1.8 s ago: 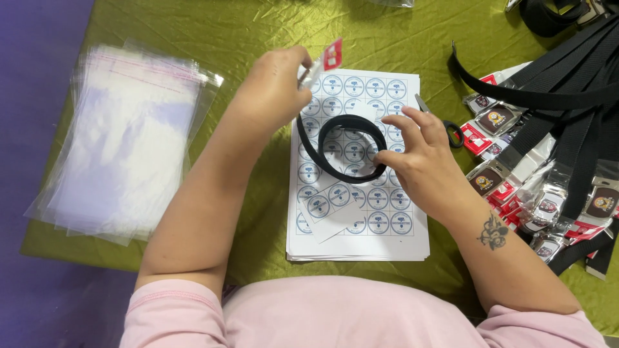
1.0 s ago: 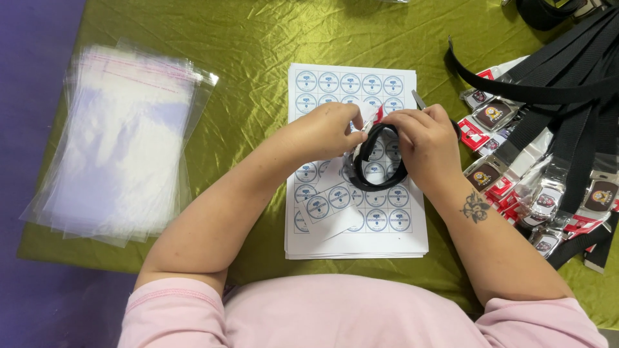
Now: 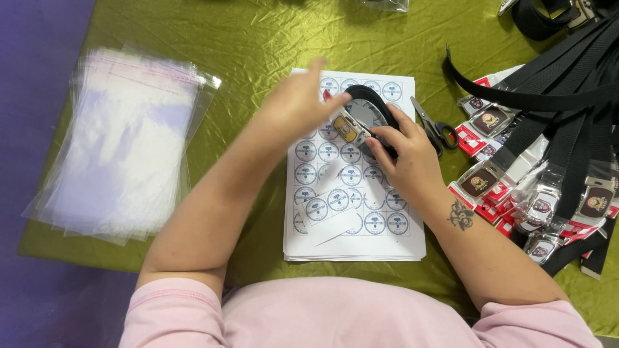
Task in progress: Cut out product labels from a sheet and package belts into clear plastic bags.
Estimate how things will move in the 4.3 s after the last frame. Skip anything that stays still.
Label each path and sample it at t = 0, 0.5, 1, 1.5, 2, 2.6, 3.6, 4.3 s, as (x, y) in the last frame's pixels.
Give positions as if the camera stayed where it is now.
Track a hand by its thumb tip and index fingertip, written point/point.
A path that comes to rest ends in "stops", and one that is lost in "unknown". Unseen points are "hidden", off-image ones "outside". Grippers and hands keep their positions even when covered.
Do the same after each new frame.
black belt with yellow buckle and red tag: (364, 121) (359, 119) (359, 120) (362, 119) (360, 115) (360, 115) (374, 124) (376, 126)
clear plastic bag: (132, 142) (155, 122) (225, 64) (271, 48) (274, 32) outside (371, 36) (353, 56)
left hand: (348, 98)/(322, 62) (173, 99)/(154, 98) (250, 69)/(264, 66) (310, 108)/(317, 83) (317, 59)/(337, 34) (236, 10)/outside (343, 89)/(376, 62) (345, 74)/(374, 41)
right hand: (371, 142)/(372, 131) (363, 145)/(372, 131) (369, 142)/(373, 133) (368, 141)/(377, 130) (370, 142)/(373, 126) (374, 137)/(377, 124) (398, 152)/(393, 136) (389, 133)/(387, 138)

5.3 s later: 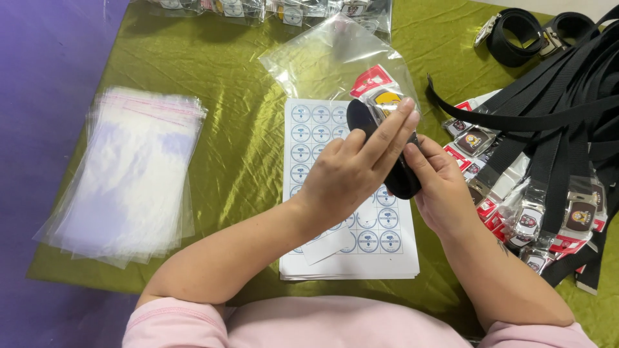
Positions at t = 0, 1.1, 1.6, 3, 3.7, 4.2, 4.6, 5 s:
black belt with yellow buckle and red tag: (384, 130) (399, 113) (344, 150) (349, 142) (340, 135) (357, 138) (337, 141) (344, 146)
clear plastic bag: (343, 77) (379, 82) (308, 110) (367, 146) (350, 150) (375, 152) (352, 155) (355, 160)
left hand: (372, 138)/(415, 116) (406, 198)/(459, 180) (311, 127)/(295, 102) (361, 190)/(357, 156) (296, 137)/(331, 123) (315, 166)/(355, 129) (263, 141)/(321, 112) (282, 141)/(327, 119)
right hand: (409, 147)/(393, 138) (423, 168)/(417, 152) (362, 173)/(354, 162) (359, 177)/(363, 163) (358, 180)/(353, 164) (357, 187)/(370, 170) (351, 181)/(359, 170) (349, 187)/(358, 174)

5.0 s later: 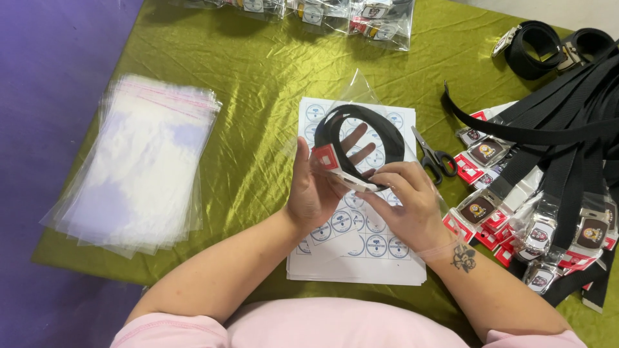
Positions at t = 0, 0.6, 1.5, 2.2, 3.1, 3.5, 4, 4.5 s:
black belt with yellow buckle and red tag: (359, 148) (350, 145) (360, 121) (303, 93) (298, 102) stops
clear plastic bag: (369, 162) (365, 165) (375, 143) (338, 94) (325, 106) stops
paper piece with two round blue labels: (333, 229) (333, 229) (333, 229) (333, 229) (331, 212) (326, 204) (338, 179) (341, 177)
white rectangular paper scrap: (339, 246) (339, 246) (339, 246) (339, 246) (339, 246) (339, 246) (362, 229) (350, 242)
left hand: (296, 139)/(342, 120) (311, 139)/(335, 118) (330, 142)/(371, 136) (311, 133)/(311, 91) (325, 220)/(316, 185) (316, 195)/(316, 188) (333, 166)/(334, 163) (335, 181)/(337, 150)
right hand: (360, 189)/(371, 177) (355, 196)/(361, 170) (387, 161)/(395, 146) (349, 98)/(336, 76) (344, 211)/(335, 180) (415, 212)/(400, 194) (353, 240)/(362, 190) (434, 171)/(447, 167)

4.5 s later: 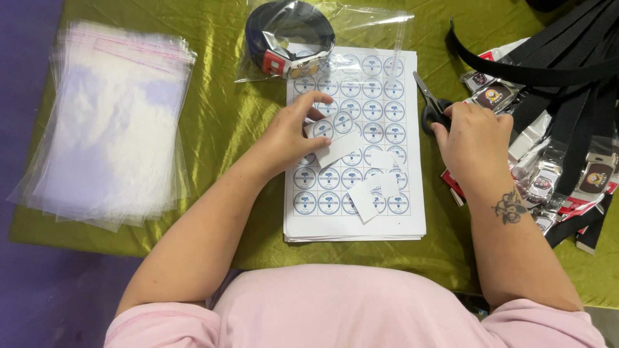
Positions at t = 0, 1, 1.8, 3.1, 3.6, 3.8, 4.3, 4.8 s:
paper piece with two round blue labels: (336, 135) (266, 115) (299, 100) (313, 107) (313, 109) (298, 104) (310, 118) (308, 116)
black-handled scissors: (433, 106) (345, 182) (334, 164) (344, 167) (346, 170) stops
left hand: (329, 140)/(330, 105) (323, 137)/(315, 131) (339, 143)/(320, 151) (343, 150)/(323, 157) (340, 151)/(329, 147) (330, 139)/(326, 140) (339, 149)/(332, 152) (338, 148)/(331, 151)
right hand: (435, 124)/(450, 118) (372, 215)/(364, 204) (364, 219)/(351, 200) (360, 214)/(366, 211) (359, 215)/(372, 212) (357, 218)/(375, 212) (363, 219)/(365, 213) (360, 218)/(370, 214)

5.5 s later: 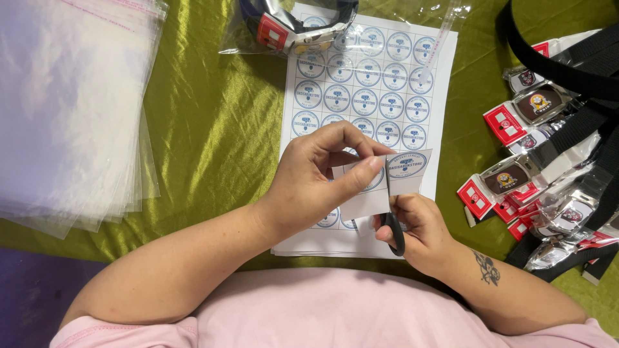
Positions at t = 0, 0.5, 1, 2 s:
paper piece with two round blue labels: (379, 182) (378, 182) (378, 181) (352, 167)
black-handled scissors: (391, 208) (390, 207) (390, 207) (459, 191)
left hand: (379, 165)/(368, 164) (375, 164)/(364, 166) (376, 163)/(365, 165) (368, 147)/(366, 140)
right hand: (382, 233)/(401, 221) (381, 234)/(400, 222) (381, 234)/(383, 224) (415, 204)/(424, 189)

